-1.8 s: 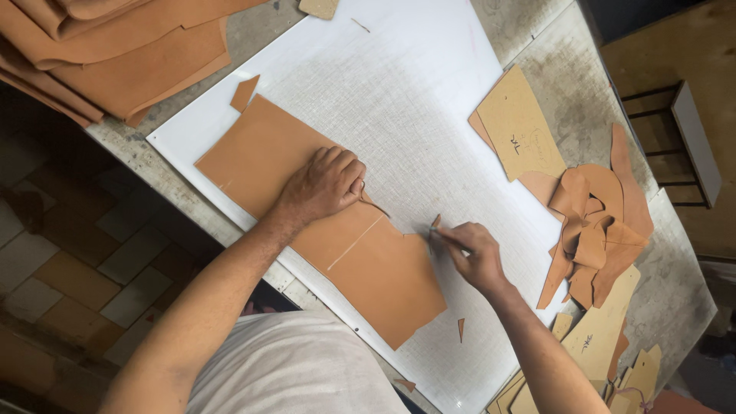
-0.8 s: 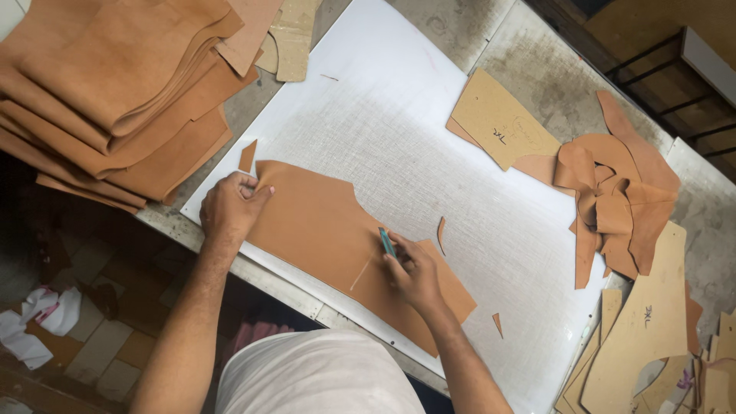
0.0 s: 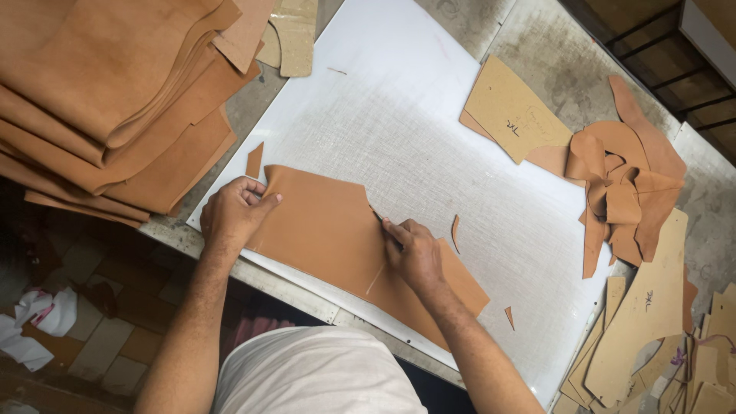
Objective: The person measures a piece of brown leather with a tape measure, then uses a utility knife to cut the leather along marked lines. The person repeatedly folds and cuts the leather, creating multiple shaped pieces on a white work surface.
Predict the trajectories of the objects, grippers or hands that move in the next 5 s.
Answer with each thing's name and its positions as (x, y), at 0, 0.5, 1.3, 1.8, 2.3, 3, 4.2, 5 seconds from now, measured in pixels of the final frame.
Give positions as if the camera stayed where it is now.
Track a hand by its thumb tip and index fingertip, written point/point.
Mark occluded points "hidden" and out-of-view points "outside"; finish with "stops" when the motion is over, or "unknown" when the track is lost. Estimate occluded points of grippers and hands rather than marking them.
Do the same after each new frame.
brown leather panel with chalk line: (354, 245) (372, 256) (372, 256) (372, 256) (372, 256) (380, 272) (343, 250) (344, 247)
teal utility knife: (385, 228) (416, 244) (451, 260) (460, 261) (473, 262) (517, 334) (415, 289) (412, 282)
left hand: (279, 202)/(261, 197) (289, 205)/(274, 183) (396, 223)/(390, 220) (393, 228)/(392, 224) (401, 243)/(398, 240) (345, 286)/(342, 262) (311, 233)/(302, 228) (301, 225)/(296, 216)
right hand: (386, 235)/(385, 224) (417, 251)/(414, 241) (453, 267)/(447, 256) (470, 268)/(463, 261) (482, 267)/(475, 263) (504, 338)/(521, 321) (397, 287)/(414, 269) (394, 283)/(411, 261)

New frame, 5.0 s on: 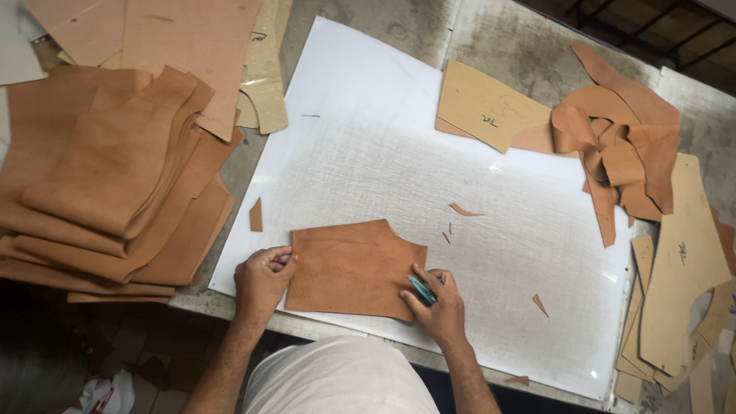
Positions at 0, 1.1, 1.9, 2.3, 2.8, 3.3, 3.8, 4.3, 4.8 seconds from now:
brown leather panel with chalk line: (354, 270) (397, 251) (434, 274) (437, 298) (435, 309) (429, 308) (421, 299) (429, 297) (430, 302)
teal utility knife: (421, 290) (480, 247) (369, 271) (359, 303) (368, 383) (373, 402) (396, 342) (408, 346) (390, 325)
left hand: (295, 259)/(289, 251) (343, 273)/(340, 246) (340, 245)/(345, 237) (340, 275)/(336, 266) (337, 281)/(336, 275) (335, 305)/(326, 297) (341, 305)/(328, 302) (239, 295)/(234, 294) (363, 302)/(374, 294)
right hand: (402, 295)/(415, 269) (459, 249)/(468, 242) (364, 280)/(365, 262) (355, 305)/(357, 295) (362, 380)/(364, 366) (375, 412)/(379, 391) (377, 348)/(408, 310) (396, 349)/(399, 313) (382, 338)/(391, 312)

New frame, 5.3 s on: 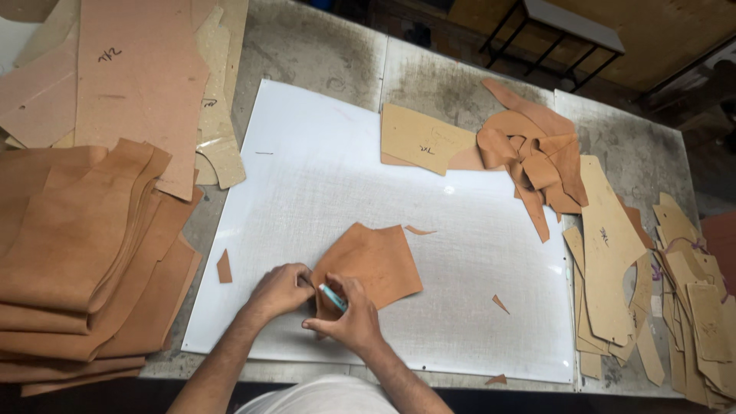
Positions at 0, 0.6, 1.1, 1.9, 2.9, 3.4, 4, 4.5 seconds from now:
brown leather panel with chalk line: (368, 268) (349, 278) (341, 278) (329, 289) (321, 286) stops
teal utility knife: (333, 298) (428, 274) (419, 290) (413, 301) (392, 276) (392, 359) (395, 328) (394, 327)
left hand: (316, 291)/(316, 282) (293, 285)/(290, 275) (285, 278)/(275, 274) (372, 311)/(382, 278) (371, 297)/(382, 259) (371, 303)/(379, 259) (380, 319)/(380, 263) (379, 321)/(381, 264)
right hand: (316, 313)/(334, 278) (404, 280)/(408, 260) (396, 294)/(417, 270) (389, 306)/(416, 279) (387, 276)/(391, 265) (388, 355)/(391, 340) (387, 329)/(394, 312) (387, 329)/(394, 312)

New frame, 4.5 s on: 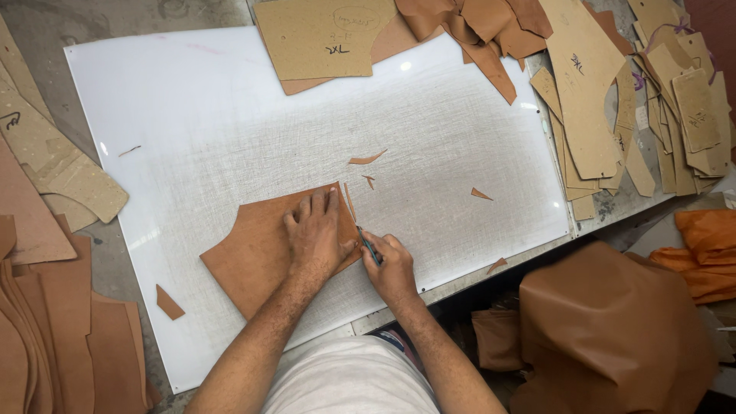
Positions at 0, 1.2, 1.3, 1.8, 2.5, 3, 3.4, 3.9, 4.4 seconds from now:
brown leather panel with chalk line: (278, 245) (329, 217) (314, 228) (386, 194) (384, 219) (444, 198) (442, 197) (437, 201) (396, 209)
teal utility knife: (370, 247) (437, 201) (427, 175) (498, 153) (503, 185) (508, 194) (493, 172) (484, 153) (460, 196)
left hand: (354, 248)/(331, 192) (272, 248)/(253, 237) (244, 261)/(210, 264) (270, 277)/(244, 270) (272, 279)/(242, 271) (430, 212)/(393, 174) (402, 211)/(379, 201) (396, 212)/(389, 206) (346, 251)/(352, 243)
right hand: (364, 252)/(365, 233) (418, 215)/(417, 211) (402, 196)/(407, 183) (475, 153)/(473, 154) (482, 189)/(484, 188) (496, 180)/(476, 182) (472, 188)/(481, 167) (468, 173)/(468, 156) (457, 198)/(444, 193)

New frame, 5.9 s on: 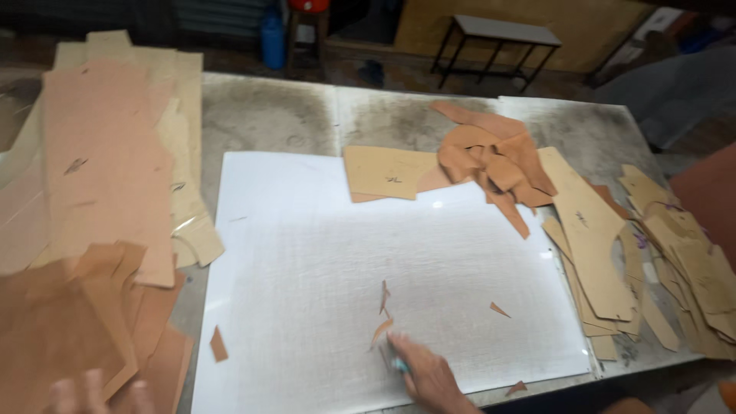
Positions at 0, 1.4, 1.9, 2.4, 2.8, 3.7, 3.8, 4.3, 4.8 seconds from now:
teal utility knife: (398, 362) (620, 271) stops
crumpled bundle of leather offcuts: (492, 161) (527, 163) (516, 151) (453, 167) (350, 213) stops
long cardboard 2XL patterns: (583, 223) (583, 223) (584, 221) (631, 180) (520, 154) (445, 179) (446, 176) (451, 141) (445, 162)
left hand: (148, 372)/(142, 379) (546, 207)/(565, 158) (529, 151)/(534, 141) (503, 162)/(512, 134) (377, 226)/(371, 201) (403, 189)/(394, 156) (450, 205)/(446, 170) (465, 153)/(464, 136) (463, 199)/(451, 170)
right hand: (409, 365)/(394, 329) (586, 313)/(586, 304) (606, 254)/(621, 251) (650, 216)/(663, 213) (566, 179)/(559, 166) (501, 220)/(536, 191) (503, 214)/(539, 182) (498, 223)/(528, 191) (517, 202)/(521, 181)

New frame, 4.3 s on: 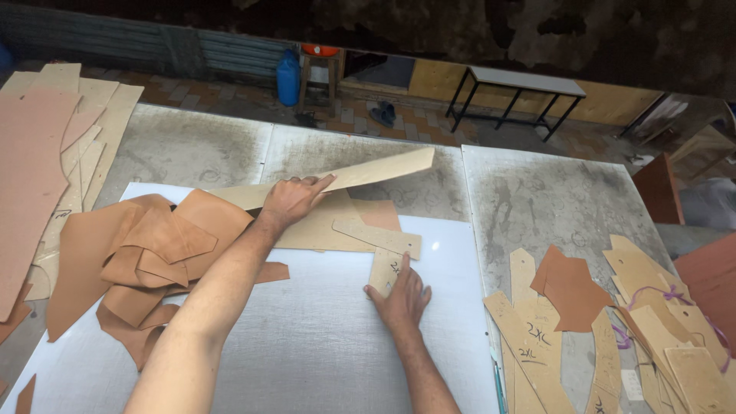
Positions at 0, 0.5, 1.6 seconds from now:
long cardboard 2XL patterns: (322, 182) (315, 206) (336, 191)
left hand: (326, 198)/(332, 177) (330, 254)/(322, 217) (272, 282)/(262, 263)
right hand: (368, 291)/(410, 254) (393, 266)/(406, 239) (549, 289)/(560, 283)

